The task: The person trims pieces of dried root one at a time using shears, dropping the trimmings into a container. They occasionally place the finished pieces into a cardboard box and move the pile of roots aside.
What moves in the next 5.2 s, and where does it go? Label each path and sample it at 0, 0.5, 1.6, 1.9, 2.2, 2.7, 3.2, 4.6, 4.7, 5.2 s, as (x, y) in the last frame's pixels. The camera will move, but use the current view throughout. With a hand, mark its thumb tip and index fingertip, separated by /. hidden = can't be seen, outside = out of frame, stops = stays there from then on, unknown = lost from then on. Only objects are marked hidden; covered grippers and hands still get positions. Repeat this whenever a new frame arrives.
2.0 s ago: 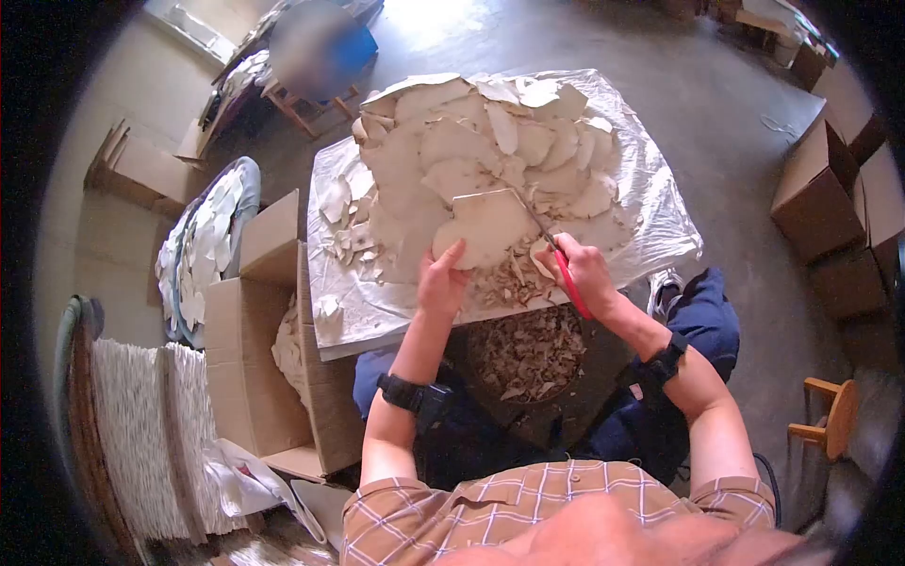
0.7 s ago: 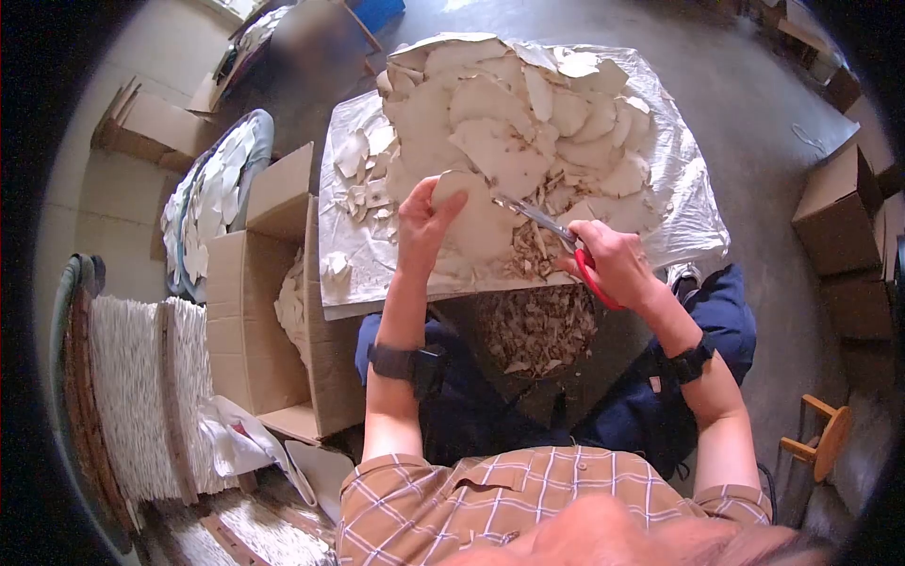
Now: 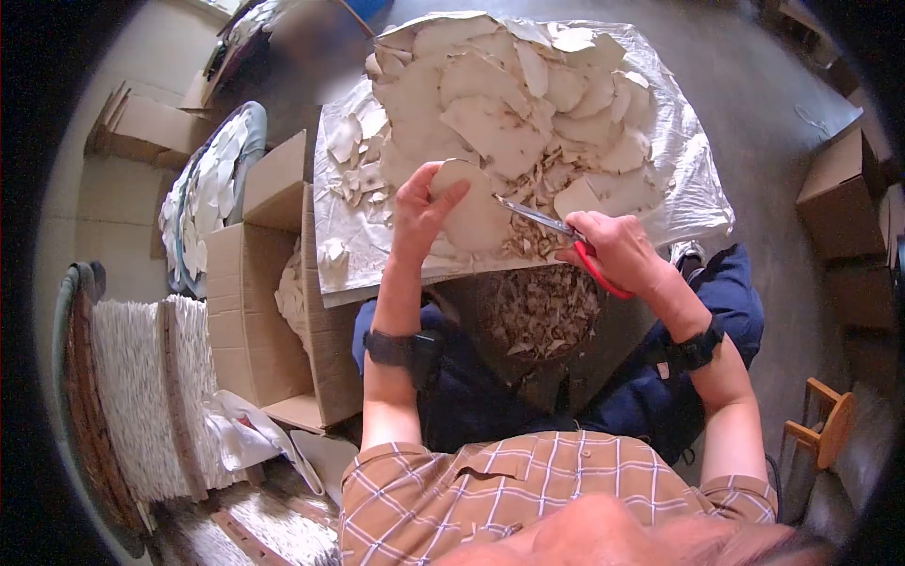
red-handled shears: (573, 235) (563, 239) (585, 226) (560, 250) (560, 250) (565, 252) (569, 251) (603, 186) (593, 191) (577, 223)
oblong dried root slice: (471, 207) (466, 212) (452, 194) (451, 178) (458, 179) (464, 170) (468, 186) (503, 199) (521, 211) (522, 247)
left hand: (466, 185)/(461, 169) (461, 187)/(458, 177) (446, 198)/(446, 190) (467, 219)/(488, 217) (479, 228)/(492, 215) (488, 218)/(500, 208) (474, 215)/(490, 202) (504, 193)/(497, 170) (526, 208)/(522, 183) (524, 241)/(537, 207)
right hand: (565, 253)/(575, 225) (558, 254)/(568, 232) (571, 231)/(583, 224) (550, 267)/(558, 260) (549, 270)/(562, 264) (548, 263)/(565, 252) (554, 269)/(574, 257) (572, 211)/(581, 176) (564, 218)/(572, 181) (557, 236)/(544, 219)

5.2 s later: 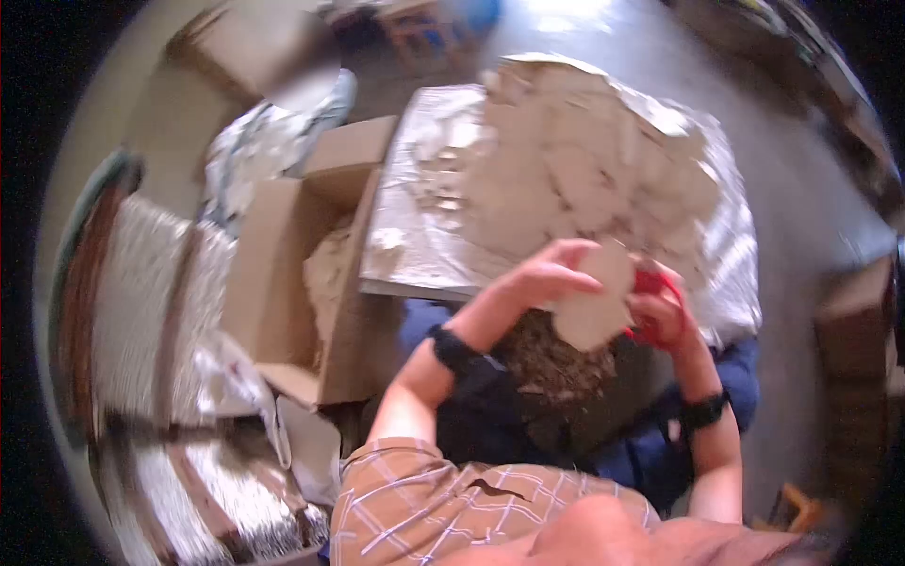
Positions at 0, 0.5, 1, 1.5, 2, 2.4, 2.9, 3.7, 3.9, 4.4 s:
red-handled shears: (646, 287) (647, 271) (647, 269) (662, 271) (671, 268) (668, 273) (633, 287) stops
oblong dried root slice: (594, 294) (599, 298) (584, 262) (626, 234) (618, 260) (609, 248) (566, 210) (571, 222) (567, 225) (570, 232)
left hand: (598, 289)/(614, 264) (600, 292)/(610, 269) (578, 236)/(587, 231) (604, 251)/(610, 234) (587, 233)/(592, 224) (595, 241)/(597, 229) (550, 201)/(542, 185) (559, 213)/(555, 195) (554, 215)/(551, 199) (556, 218)/(563, 210)
right hand: (628, 294)/(619, 276) (628, 300)/(625, 274) (631, 281)/(630, 265) (639, 279)/(636, 267) (674, 260)/(655, 257) (645, 280)/(653, 266) (617, 294)/(636, 276) (619, 300)/(639, 287) (617, 301)/(636, 293) (613, 303)/(636, 283)

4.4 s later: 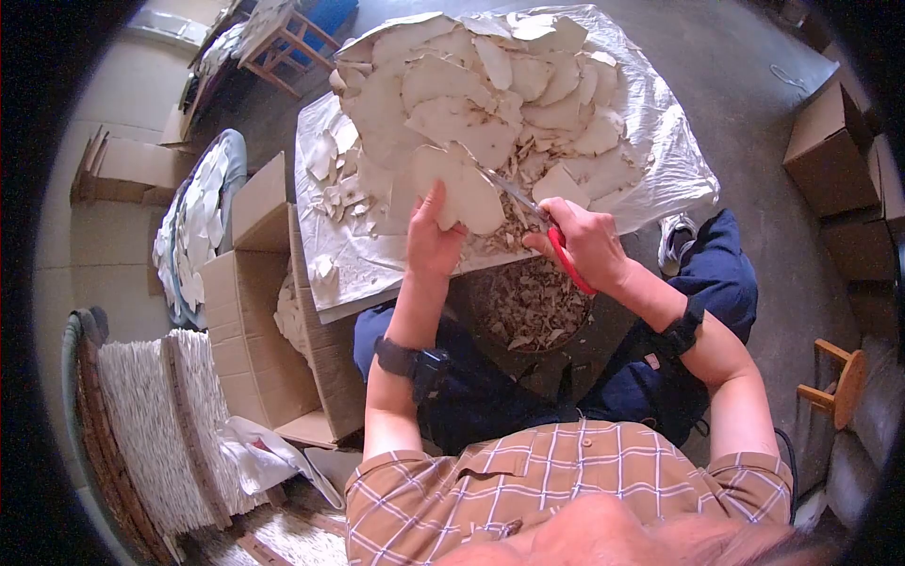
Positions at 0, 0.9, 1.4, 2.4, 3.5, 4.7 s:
red-handled shears: (546, 221) (539, 236) (553, 202) (553, 206) (563, 209) (591, 195)
oblong dried root slice: (458, 187) (466, 191) (473, 203) (444, 201) (445, 208) (379, 238)
left hand: (434, 182)/(443, 169) (435, 184)/(455, 172) (459, 192)/(476, 194) (429, 205)/(420, 187) (445, 213)/(436, 198) (358, 242)/(358, 227)
right hand: (530, 240)/(547, 208) (529, 270)/(528, 241) (542, 221)/(558, 186) (530, 225)/(544, 188) (545, 224)/(563, 199) (568, 192)/(583, 171)

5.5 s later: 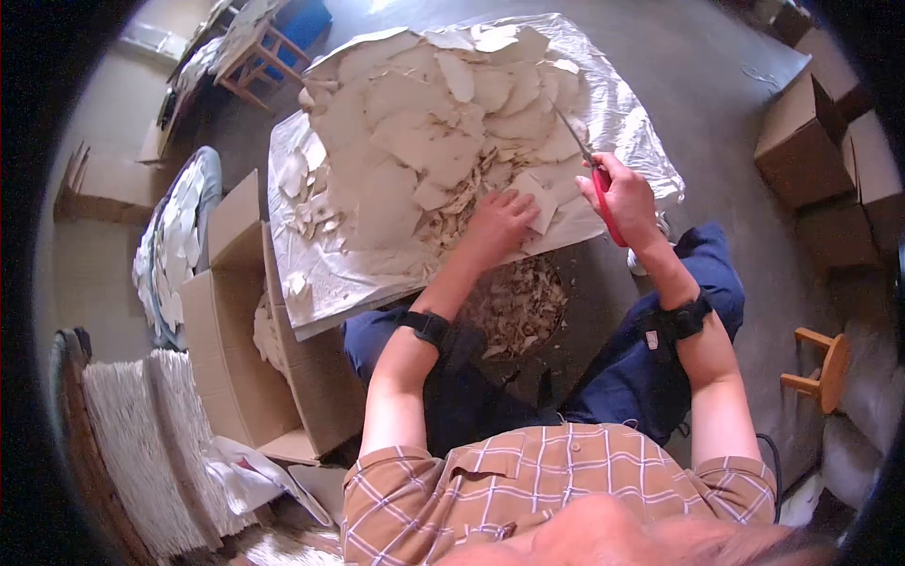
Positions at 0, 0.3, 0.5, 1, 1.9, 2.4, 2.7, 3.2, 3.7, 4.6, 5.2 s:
red-handled shears: (594, 170) (592, 173) (567, 179) (545, 170) (508, 210) (504, 211) (508, 212) (497, 217) (506, 219) (510, 204) (517, 215)
small fan-shaped dried root slice: (536, 201) (480, 155) (456, 167) (492, 193) (418, 171) (420, 176) (419, 181) (401, 177) (398, 177) (436, 191) hidden
left hand: (522, 222)/(535, 210) (473, 173)/(471, 171) (438, 164)/(443, 172) (472, 201)/(477, 183) (422, 183)/(428, 168) (435, 187)/(434, 171) (437, 190)/(432, 173) (409, 186)/(407, 169) (406, 188)/(400, 171) (429, 206)/(419, 189) (250, 306)/(260, 300)
right hand: (580, 179)/(593, 161) (572, 184)/(585, 165) (556, 189)/(569, 169) (519, 188)/(519, 164) (492, 213)/(513, 180) (490, 221)/(508, 191) (491, 224)/(508, 198) (484, 228)/(505, 198) (493, 232)/(510, 203) (501, 224)/(519, 188) (544, 201)/(553, 173)

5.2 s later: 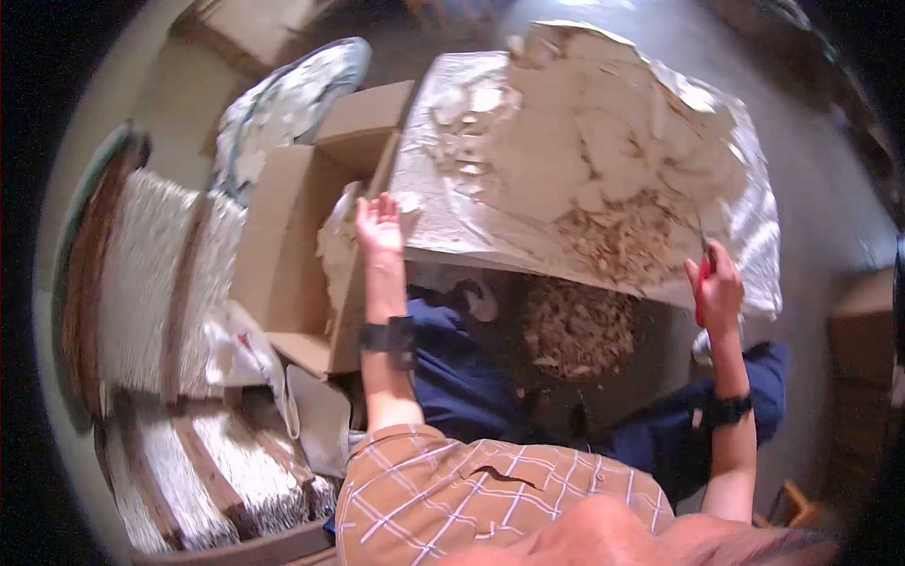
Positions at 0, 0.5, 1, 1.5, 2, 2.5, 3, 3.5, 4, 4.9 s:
red-handled shears: (706, 265) (773, 233) (757, 247) (762, 252) (762, 252) (762, 252) (762, 252) (752, 257) (727, 237) (717, 234)
large squarish dried root slice: (689, 233) (689, 233) (689, 233) (689, 233) (688, 225) (682, 224) (669, 213) (635, 194) (623, 174) (632, 183)
left hand: (358, 197)/(371, 198) (600, 205)/(594, 191) (652, 234)/(649, 226) (642, 229)/(639, 222) (644, 238)/(641, 229) (642, 253)/(658, 224) (659, 226)/(665, 213) (621, 182)/(616, 166) (603, 165)/(602, 152) (617, 179)/(616, 158)
right hand: (692, 260)/(709, 242) (763, 244)/(773, 222) (750, 257)/(759, 251) (721, 216)/(729, 199) (705, 224)/(721, 222) (699, 231)/(704, 238) (724, 237)/(716, 251) (747, 283)/(765, 263) (705, 239)/(715, 228) (689, 235)/(709, 220)

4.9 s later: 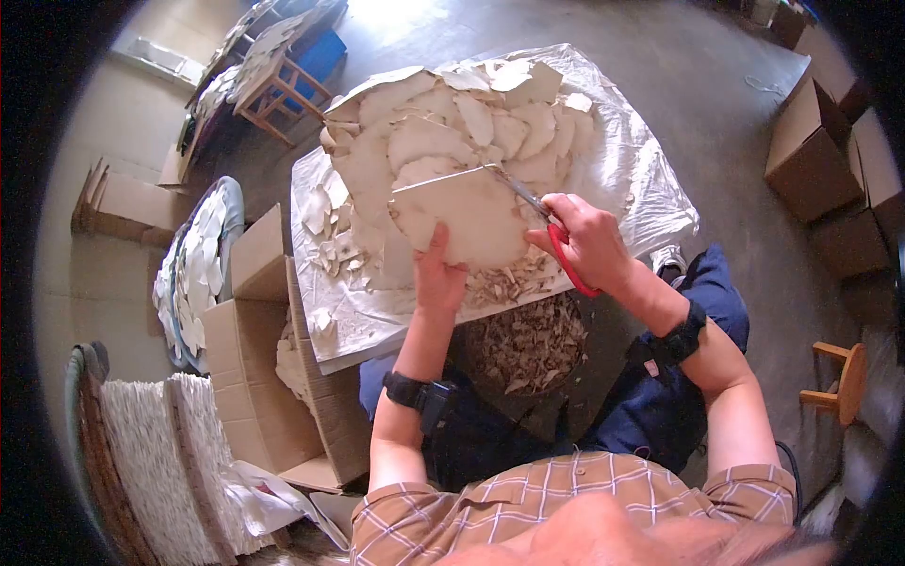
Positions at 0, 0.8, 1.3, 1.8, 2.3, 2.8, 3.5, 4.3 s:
red-handled shears: (550, 221) (553, 216) (550, 231) (556, 258) (546, 271) (548, 281) (528, 225) (538, 241)
large squarish dried root slice: (461, 216) (441, 213) (458, 269) (463, 283) (456, 299) (461, 306) (398, 203) (421, 208)
left hand: (442, 225)/(437, 203) (420, 218)/(417, 202) (460, 260)/(456, 244) (466, 275)/(461, 263) (460, 295)/(458, 279) (464, 302)/(463, 286) (386, 226)/(379, 207) (408, 232)/(395, 210)
right hand: (530, 236)/(547, 205) (531, 229)/(552, 199) (549, 251)/(555, 214) (554, 283)/(553, 245) (551, 295)/(552, 258) (547, 299)/(549, 272) (509, 240)/(524, 218) (515, 248)/(532, 223)

